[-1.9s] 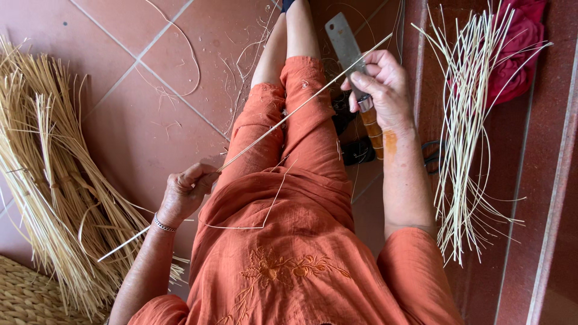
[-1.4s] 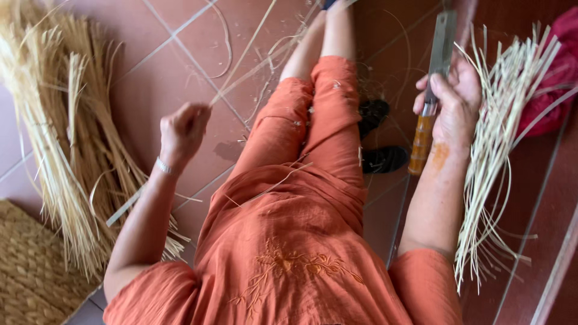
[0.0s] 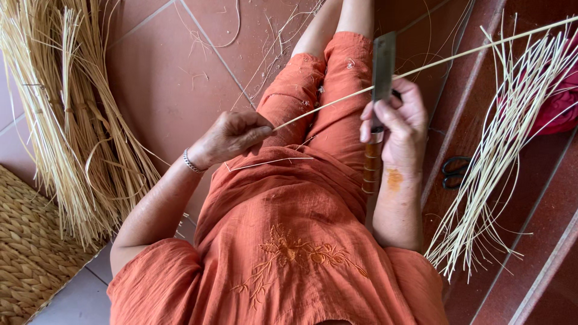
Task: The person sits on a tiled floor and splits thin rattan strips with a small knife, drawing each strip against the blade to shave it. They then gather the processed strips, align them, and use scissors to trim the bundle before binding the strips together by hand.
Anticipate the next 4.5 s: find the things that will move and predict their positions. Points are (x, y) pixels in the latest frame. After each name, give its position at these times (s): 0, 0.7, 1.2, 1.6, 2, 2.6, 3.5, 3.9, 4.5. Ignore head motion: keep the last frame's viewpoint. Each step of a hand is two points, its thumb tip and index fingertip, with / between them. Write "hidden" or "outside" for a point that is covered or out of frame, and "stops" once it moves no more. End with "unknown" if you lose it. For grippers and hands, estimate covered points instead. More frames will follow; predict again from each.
small knife with wooden handle: (377, 117) (317, 153) (331, 136) (351, 124) (324, 142) (372, 123) (463, 98) (413, 111) (337, 123)
single long rattan strip: (348, 97) (354, 108) (338, 113) (330, 116) (333, 114) (338, 119) (284, 117) (113, 36) (304, 89)
left hand: (269, 131)/(273, 134) (289, 142)/(291, 135) (269, 149)/(268, 145) (240, 150)/(240, 146) (274, 150)/(276, 143) (260, 149)/(262, 146) (212, 137)/(216, 131) (98, 31)/(91, 33) (272, 98)/(277, 95)
right hand: (378, 102)/(382, 81) (311, 144)/(310, 130) (327, 128)/(331, 121) (348, 115)/(355, 109) (318, 133)/(323, 126) (372, 112)/(378, 105) (477, 77)/(485, 72) (418, 93)/(417, 64) (336, 106)/(330, 79)

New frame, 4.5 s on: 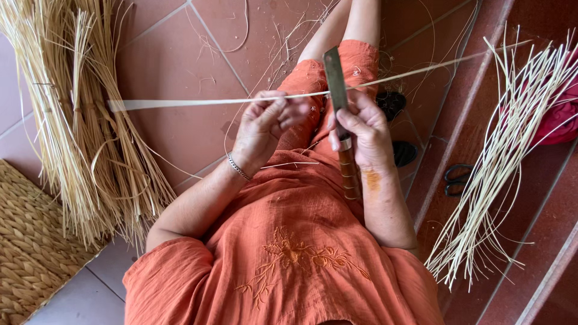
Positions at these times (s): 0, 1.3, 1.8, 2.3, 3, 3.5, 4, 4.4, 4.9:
small knife with wooden handle: (343, 128) (336, 138) (351, 130) (339, 131) (344, 132) (352, 132) (374, 120) (348, 131) (367, 125)
single long rattan strip: (312, 94) (358, 103) (349, 107) (346, 105) (346, 111) (327, 122) (306, 130) (300, 134) (282, 146)
left hand: (280, 102)/(285, 99) (280, 144)/(283, 141) (264, 153)/(267, 152) (286, 140)/(289, 134) (273, 151)/(274, 150) (257, 158)/(258, 157) (239, 160)/(242, 159) (266, 156)/(268, 149) (266, 157)/(267, 155)
right hand: (342, 111)/(337, 85) (333, 128)/(335, 120) (349, 116)/(353, 109) (336, 120)/(342, 111) (339, 125)/(345, 115) (349, 121)/(356, 110) (371, 110)/(378, 104) (348, 118)/(354, 109) (365, 113)/(373, 104)

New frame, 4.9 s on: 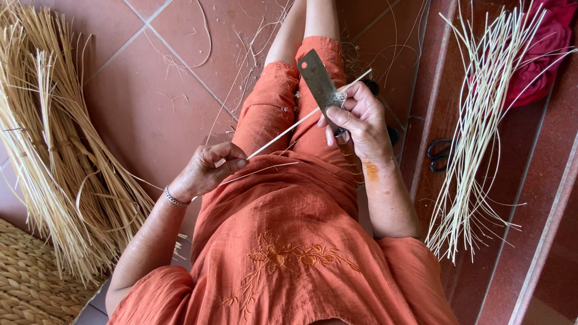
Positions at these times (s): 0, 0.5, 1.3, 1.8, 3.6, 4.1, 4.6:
small knife with wooden handle: (335, 117) (383, 89) (383, 125) (385, 137) hidden hidden hidden
single long rattan strip: (257, 152) (213, 155) (256, 135) (265, 164) hidden (299, 70) hidden
left hand: (245, 165)/(246, 163) (214, 160)/(217, 158) (247, 136)/(250, 133) (255, 169)/(254, 162) unknown
right hand: (331, 106)/(338, 95) (376, 69)/(379, 58) (379, 101)/(383, 83) (384, 122)/(408, 107) unknown

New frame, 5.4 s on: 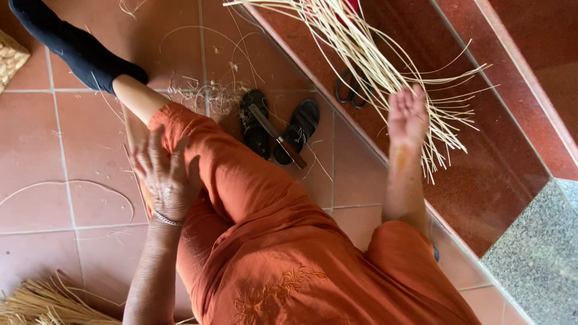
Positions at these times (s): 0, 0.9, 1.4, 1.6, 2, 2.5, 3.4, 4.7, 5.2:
bundle of pale shaved rattan strips: (370, 63) (370, 63) (354, 55) (349, 44) (258, 120) (131, 241) (180, 270) (208, 256) (193, 260)
left hand: (197, 152)/(182, 132) (206, 141)/(205, 134) (206, 137)/(206, 132) (208, 137)/(206, 130) (245, 140)/(228, 113) (19, 297)/(44, 283) (203, 251)/(147, 242) (236, 239)/(232, 209) (216, 231)/(224, 223)
right hand: (426, 87)/(419, 86) (320, 74)/(365, 10) (334, 48)/(344, 36) (334, 40)/(341, 32) (263, 118)/(262, 111) (212, 155)/(203, 155) (198, 214)/(204, 216) (244, 96)/(194, 78) (275, 94)/(227, 86)

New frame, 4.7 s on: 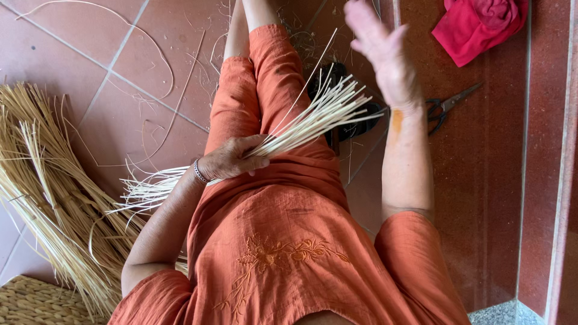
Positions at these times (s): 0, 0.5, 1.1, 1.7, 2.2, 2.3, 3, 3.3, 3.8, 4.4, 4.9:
bundle of pale shaved rattan strips: (248, 156) (240, 148) (242, 143) (241, 127) (240, 118) (238, 116) (245, 104) (238, 99) (222, 92) (206, 100) (226, 105)
black-handled scissors: (445, 106) (445, 106) (445, 106) (445, 106) (445, 106) (445, 106) (443, 106) (440, 110) (334, 108) (261, 164) (261, 160)
left hand: (268, 163)/(276, 139) (260, 144)/(265, 145) (263, 136)/(264, 135) (261, 116)/(262, 117) (258, 113)/(261, 112) (254, 109)/(258, 110) (260, 100)/(266, 95) (256, 95)/(253, 82) (237, 86)/(235, 71) (221, 85)/(215, 75) (244, 98)/(225, 79)
right hand: (409, 33)/outside (424, 53)/(372, 28) (368, 85)/(379, 66) (358, 95)/(368, 100) (370, 95)/(366, 98) (354, 107)/(353, 110) (424, 115)/(446, 112) (422, 113)/(440, 111) (378, 134)/(331, 111) (309, 178)/(276, 150) (296, 170)/(275, 146)

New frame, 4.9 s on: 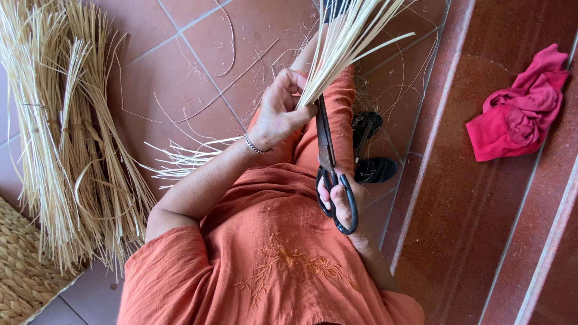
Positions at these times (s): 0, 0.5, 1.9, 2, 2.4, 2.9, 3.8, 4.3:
bundle of pale shaved rattan strips: (298, 108) (295, 104) (301, 108) (303, 111) (309, 133) (306, 113) (298, 102) (297, 109)
black-handled scissors: (329, 167) (342, 162) (444, 152) (460, 145) (575, 102) (547, 131) (501, 144) (446, 155)
left hand: (313, 109)/(307, 87) (313, 103)/(314, 92) (315, 107)/(314, 108) (316, 111)/(315, 113) (320, 139)/(318, 140) (321, 114)/(322, 115) (313, 101)/(315, 101) (313, 109)/(316, 103)
right hand: (340, 189)/(320, 161) (340, 186)/(327, 161) (435, 191)/(403, 137) (453, 183)/(408, 129) (476, 100)/(500, 80) (449, 127)/(488, 108) (459, 170)/(438, 125) (436, 179)/(378, 137)

